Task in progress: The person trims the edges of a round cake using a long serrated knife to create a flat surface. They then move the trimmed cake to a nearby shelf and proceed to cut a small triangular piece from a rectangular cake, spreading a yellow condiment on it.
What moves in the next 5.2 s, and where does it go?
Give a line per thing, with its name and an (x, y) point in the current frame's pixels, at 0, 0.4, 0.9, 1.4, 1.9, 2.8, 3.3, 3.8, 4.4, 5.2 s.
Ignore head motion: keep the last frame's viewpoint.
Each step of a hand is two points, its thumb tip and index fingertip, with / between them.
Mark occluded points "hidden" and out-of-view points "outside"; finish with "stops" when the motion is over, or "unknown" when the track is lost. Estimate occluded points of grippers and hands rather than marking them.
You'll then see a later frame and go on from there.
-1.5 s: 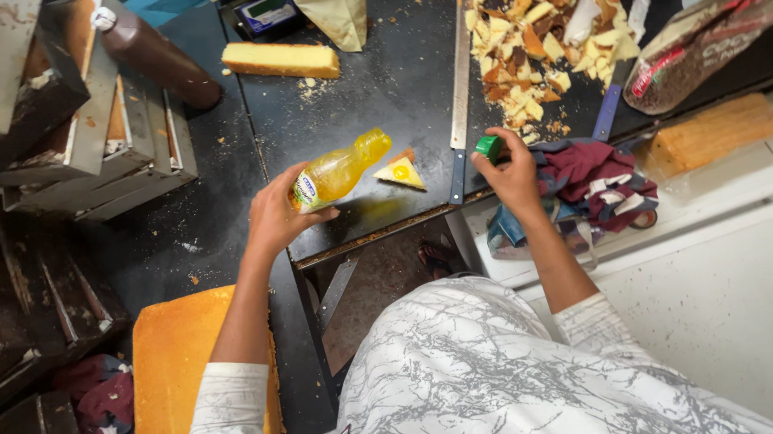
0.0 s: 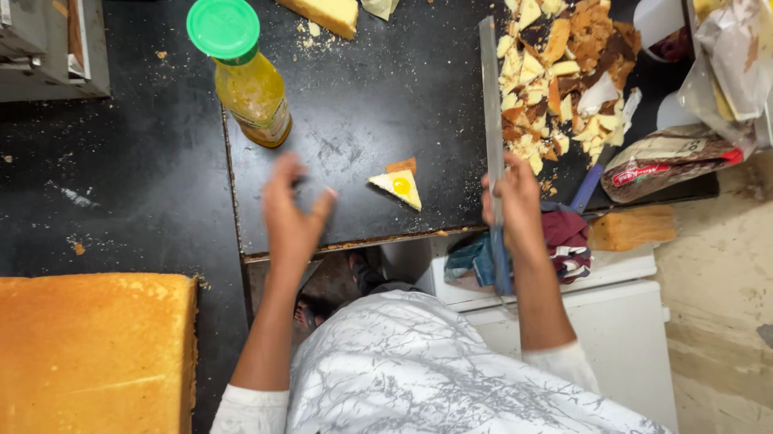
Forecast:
long serrated knife with blue handle: (494, 154) (475, 205) (475, 217) (445, 233) (475, 244) (462, 280) (452, 279) (447, 269) (456, 264) (478, 275)
small triangular cake slice: (400, 187) (412, 190) (388, 175) (380, 149) (339, 152) (379, 205) (366, 193) (363, 186) (357, 186) (364, 200)
left hand: (329, 193)/(288, 153) (401, 209)/(390, 189) (371, 184)/(370, 165) (363, 168)/(367, 145) (314, 173)/(311, 152) (377, 208)/(366, 199) (353, 206)/(346, 193) (346, 207)/(345, 190) (338, 217)/(324, 200) (336, 220)/(335, 189)
right hand: (495, 186)/(500, 159) (480, 258)/(488, 231) (486, 282)/(494, 252) (473, 320)/(476, 291) (501, 321)/(503, 292) (485, 328)/(486, 301) (481, 334)/(478, 303) (485, 334)/(482, 310) (493, 339)/(492, 308) (503, 331)/(500, 306)

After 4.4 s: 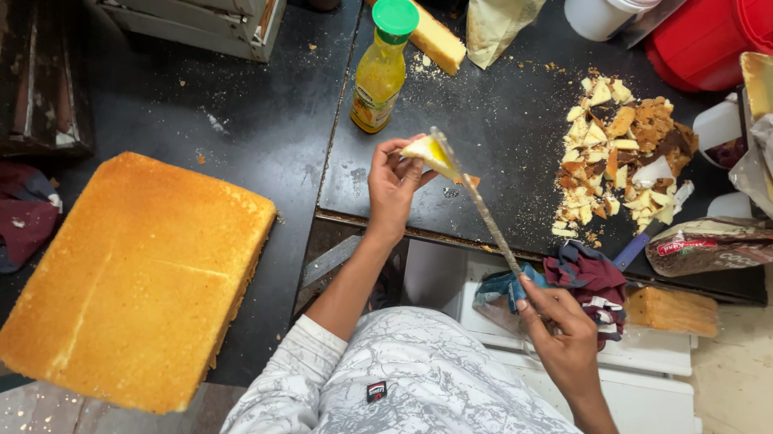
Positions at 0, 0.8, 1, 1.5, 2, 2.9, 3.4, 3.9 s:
long serrated knife with blue handle: (499, 241) (518, 250) (524, 237) (489, 254) (501, 250) (513, 247) (517, 212) (502, 187)
small triangular cake slice: (432, 154) (431, 170) (437, 173) (437, 168) (445, 177) (433, 192) (418, 183) (405, 169)
left hand: (420, 160)/(412, 145) (416, 163)/(418, 146) (420, 167)/(422, 149) (420, 169)/(416, 154) (420, 172)/(423, 156) (420, 180)/(428, 169) (404, 191)/(404, 168) (396, 166)/(398, 152)
right hand: (521, 304)/(526, 276) (533, 295)/(537, 269) (535, 285)/(540, 258) (507, 306)/(510, 276) (515, 292)/(520, 264) (533, 297)/(536, 271) (510, 221)/(522, 210) (574, 155)/(583, 150)

